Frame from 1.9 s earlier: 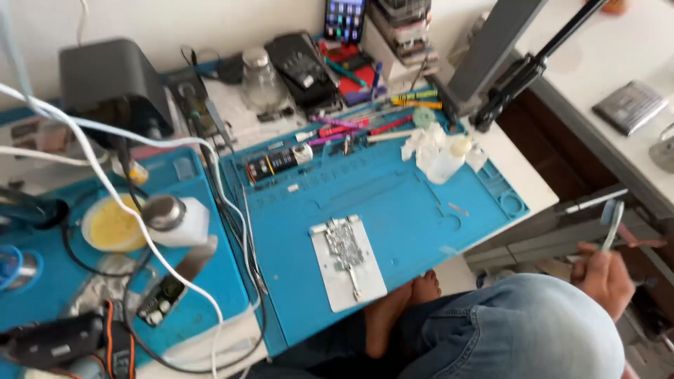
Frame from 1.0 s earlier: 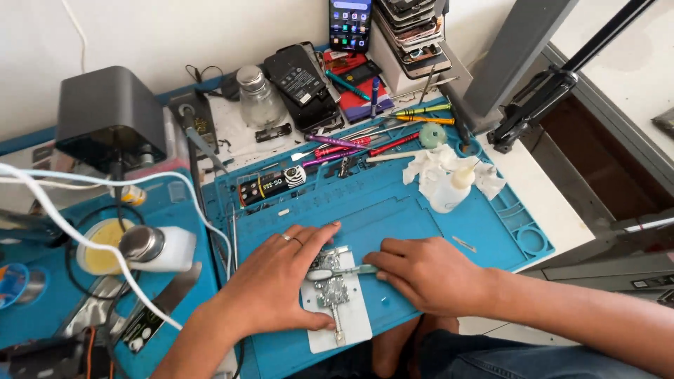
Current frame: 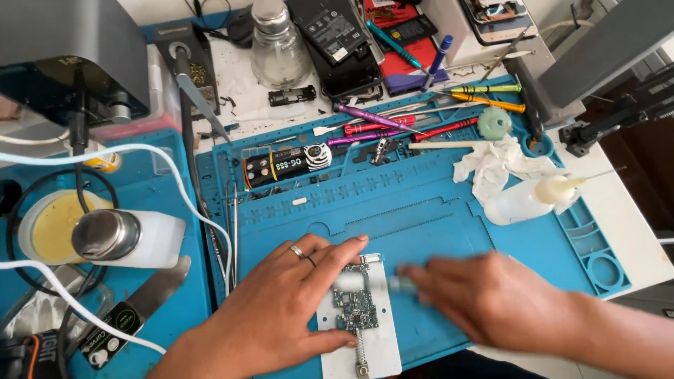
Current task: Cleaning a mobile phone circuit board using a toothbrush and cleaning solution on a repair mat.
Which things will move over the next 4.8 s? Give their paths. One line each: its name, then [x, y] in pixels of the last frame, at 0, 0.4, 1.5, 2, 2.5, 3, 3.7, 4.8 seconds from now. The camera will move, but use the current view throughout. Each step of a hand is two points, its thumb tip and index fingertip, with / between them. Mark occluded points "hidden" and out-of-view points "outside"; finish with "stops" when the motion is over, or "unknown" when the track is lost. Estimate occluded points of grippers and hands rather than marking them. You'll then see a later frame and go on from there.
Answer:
pale green toothbrush: [400, 283] [408, 281] [396, 262] [393, 290] [396, 301] [393, 302] [397, 323] [402, 281]
metal holder with circuit board: [357, 317] [355, 303] [354, 294] [350, 306] [349, 310] stops
left hand: [356, 347]/[365, 239] [350, 332]/[358, 229] [344, 322]/[338, 218] [341, 336]/[349, 230] [335, 339]/[353, 237] [334, 337]/[355, 245] [335, 338]/[357, 240] [336, 337]/[358, 241]
right hand: [428, 310]/[397, 279] [442, 302]/[409, 267] [417, 292]/[393, 255] [419, 305]/[394, 270] [419, 314]/[396, 281] [419, 314]/[394, 281] [420, 324]/[390, 290] [419, 314]/[392, 274]

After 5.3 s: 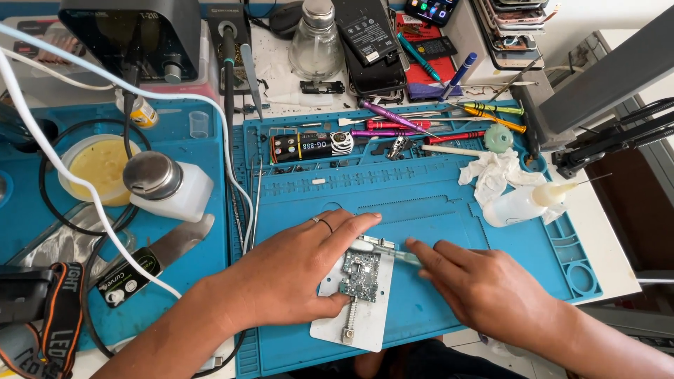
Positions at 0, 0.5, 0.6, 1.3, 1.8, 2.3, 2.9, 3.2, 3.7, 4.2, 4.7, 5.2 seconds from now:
pale green toothbrush: [409, 258] [407, 278] [407, 288] [411, 309] [414, 280] [418, 273] [406, 303] [401, 305] [404, 302] [403, 300] [399, 302] [408, 306]
left hand: [348, 307]/[376, 217] [349, 306]/[377, 217] [347, 305]/[376, 217] [353, 317]/[381, 226] [359, 316]/[379, 222] [361, 316]/[378, 221] [362, 316]/[381, 224] [361, 314]/[380, 223] [360, 313]/[380, 222] [359, 314]/[377, 217] [358, 313]/[375, 218] [362, 316]/[381, 223]
right hand: [424, 289]/[401, 253] [427, 303]/[400, 274] [428, 298]/[403, 263] [431, 313]/[404, 284] [435, 304]/[410, 271] [437, 298]/[413, 265] [430, 312]/[402, 278] [424, 309]/[396, 277] [427, 306]/[400, 272] [422, 301]/[396, 270] [421, 306]/[396, 272] [430, 311]/[404, 279]

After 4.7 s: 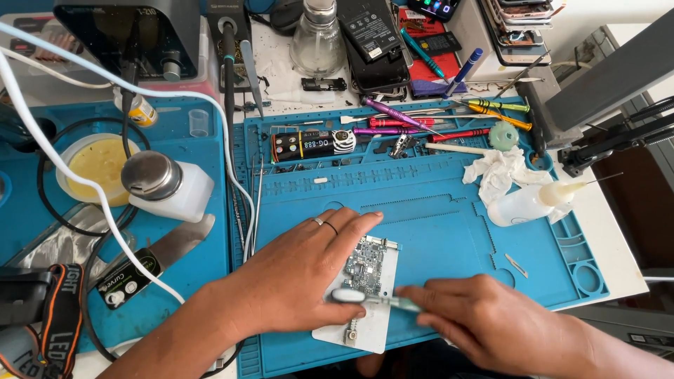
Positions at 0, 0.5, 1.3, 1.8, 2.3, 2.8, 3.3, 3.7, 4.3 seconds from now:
pale green toothbrush: [402, 303] [411, 307] [418, 280] [419, 283] [420, 293] [417, 282] [413, 272] [404, 304] [408, 295]
right hand: [424, 307]/[399, 272] [434, 312]/[407, 279] [441, 304]/[417, 268] [441, 302]/[416, 267] [440, 305]/[412, 273] [434, 300]/[409, 266] [429, 293]/[407, 262] [425, 311]/[397, 286] [430, 302]/[404, 273]

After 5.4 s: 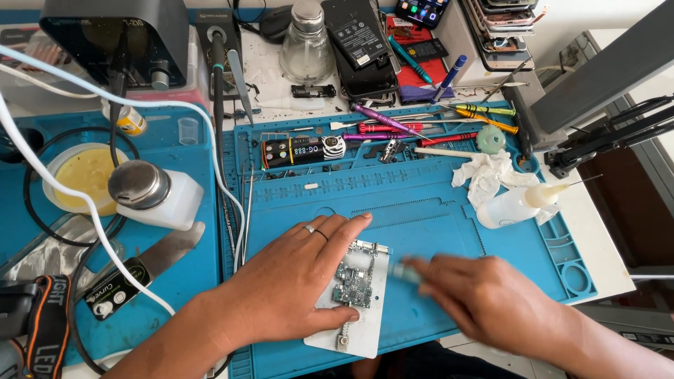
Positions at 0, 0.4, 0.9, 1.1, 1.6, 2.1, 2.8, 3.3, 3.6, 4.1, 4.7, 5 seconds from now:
pale green toothbrush: [405, 273] [406, 303] [407, 301] [415, 279] [415, 270] [415, 269] [434, 221] stops
needle-tip squeeze bottle: [512, 206] [512, 206] [512, 206] [512, 206] [512, 206] [512, 206] [512, 206] [507, 206] [484, 262] [452, 273] stops
metal holder with circuit board: [349, 298] [349, 298] [349, 299] [348, 299] [349, 300] [349, 299] [351, 296] [353, 297] [350, 279] stops
left hand: [357, 323]/[369, 218] [358, 323]/[369, 218] [358, 323]/[370, 217] [356, 321]/[368, 218] [356, 321]/[369, 219] [357, 321]/[367, 215] [359, 320]/[367, 211] [360, 325]/[371, 222] [362, 306]/[361, 209] [362, 305]/[357, 199] stops
right hand: [425, 297]/[401, 265] [428, 314]/[399, 285] [431, 317]/[405, 289] [435, 310]/[406, 279] [431, 300]/[407, 268] [437, 295]/[415, 258] [522, 237]/[563, 239] [488, 221]/[506, 186] [471, 287]/[489, 243] [453, 306]/[448, 251] stops

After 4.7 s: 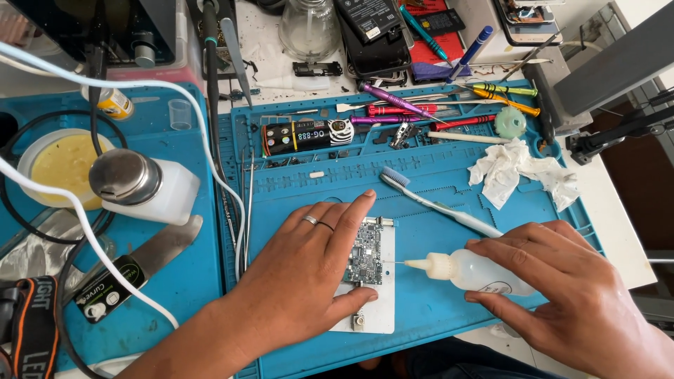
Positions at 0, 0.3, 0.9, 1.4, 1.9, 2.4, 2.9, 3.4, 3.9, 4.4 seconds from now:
needle-tip squeeze bottle: [477, 272] [473, 273] [472, 276] [472, 278] [472, 280] [474, 288] [477, 290] [479, 287] stops
left hand: [376, 299]/[373, 195] [374, 303]/[370, 195] [374, 305]/[370, 194] [372, 305]/[370, 195] [373, 307]/[370, 195] [370, 314]/[372, 195] stops
right hand: [471, 304]/[469, 246] [470, 307]/[467, 246] [470, 308]/[465, 248] [472, 310]/[465, 251] [471, 310]/[465, 253] [472, 319]/[466, 261] [477, 321]/[470, 264] [480, 317]/[473, 259] stops

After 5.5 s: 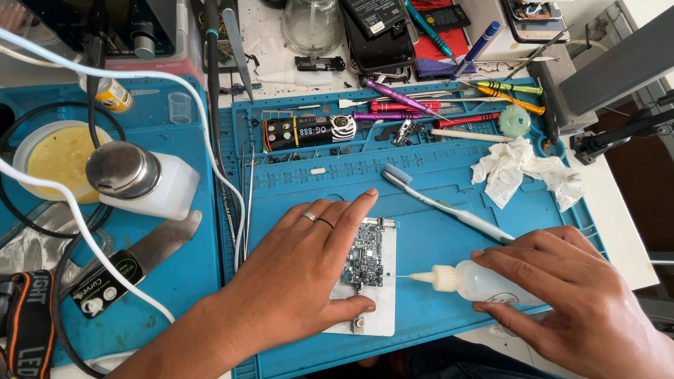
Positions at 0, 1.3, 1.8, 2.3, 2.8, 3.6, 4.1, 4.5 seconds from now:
needle-tip squeeze bottle: [483, 282] [460, 282] [464, 274] [463, 271] [479, 263] [481, 259] [481, 249] [481, 250]
right hand: [481, 312]/[475, 256] [456, 308]/[450, 255] [462, 304]/[455, 246] [462, 302]/[453, 246] [472, 288]/[472, 238] [476, 286]/[474, 234] [475, 275]/[475, 224] [474, 275]/[475, 226]

